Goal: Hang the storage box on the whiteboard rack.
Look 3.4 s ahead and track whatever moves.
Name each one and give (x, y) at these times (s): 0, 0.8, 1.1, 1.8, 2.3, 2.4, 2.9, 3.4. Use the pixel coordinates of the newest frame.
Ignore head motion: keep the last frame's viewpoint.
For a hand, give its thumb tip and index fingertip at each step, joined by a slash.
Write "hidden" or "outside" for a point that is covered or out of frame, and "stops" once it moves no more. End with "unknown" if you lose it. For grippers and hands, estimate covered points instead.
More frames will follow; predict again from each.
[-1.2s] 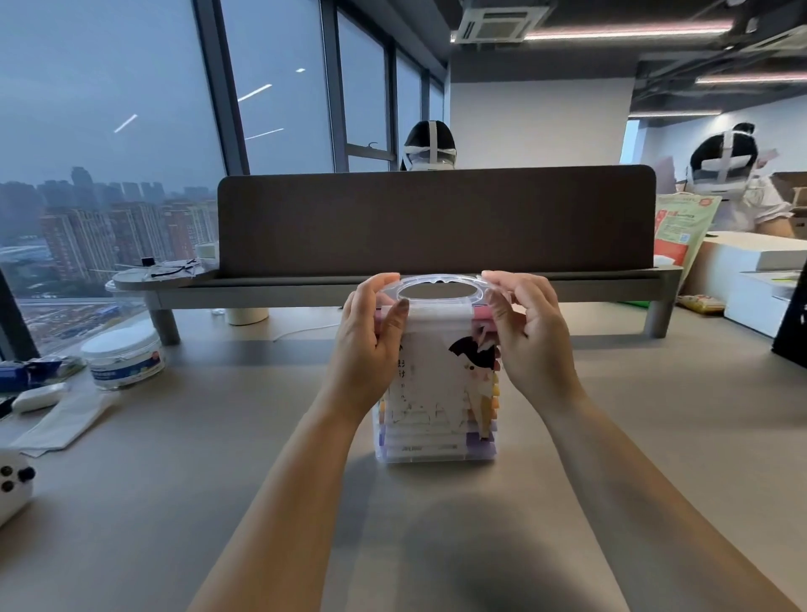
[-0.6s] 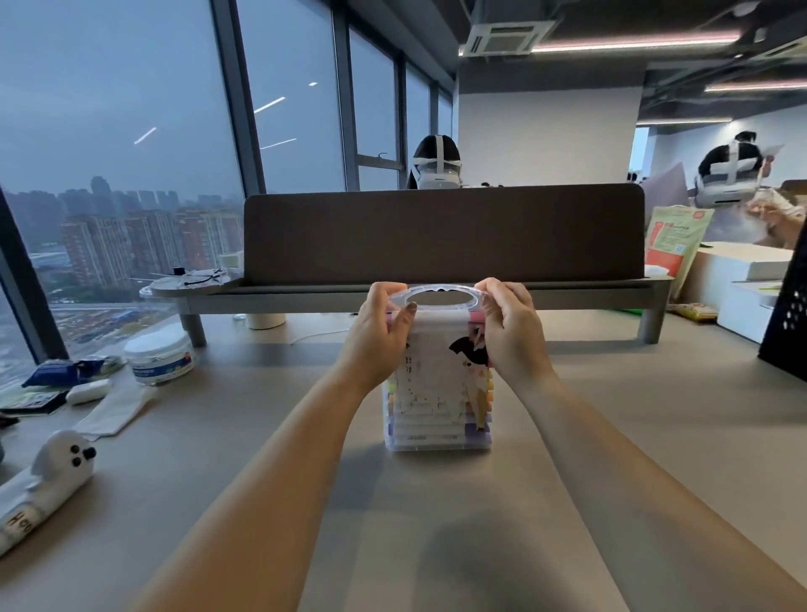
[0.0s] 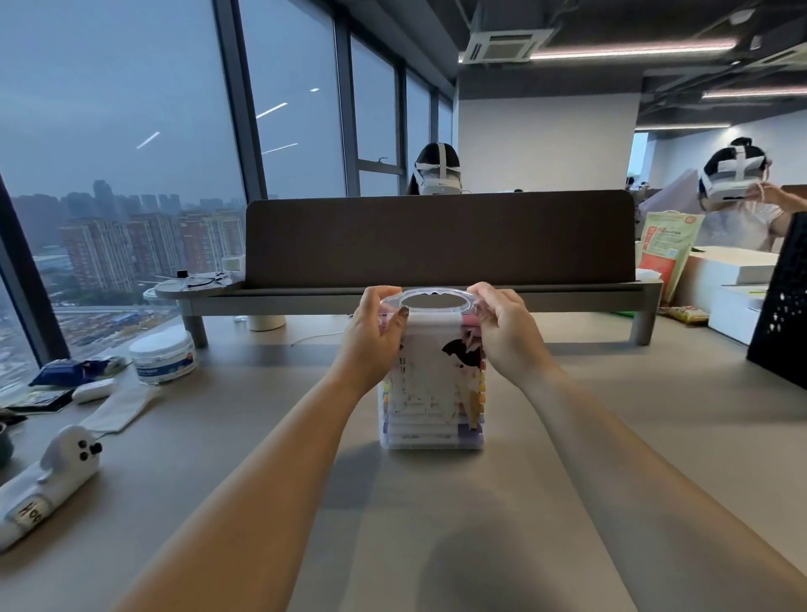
clear plastic marker storage box: (431, 375) (190, 359) outside hidden hidden hidden hidden hidden
left hand: (404, 305)/(398, 289) (99, 303)/(116, 310) outside unknown
right hand: (480, 300)/(465, 294) (253, 274)/(249, 272) outside unknown

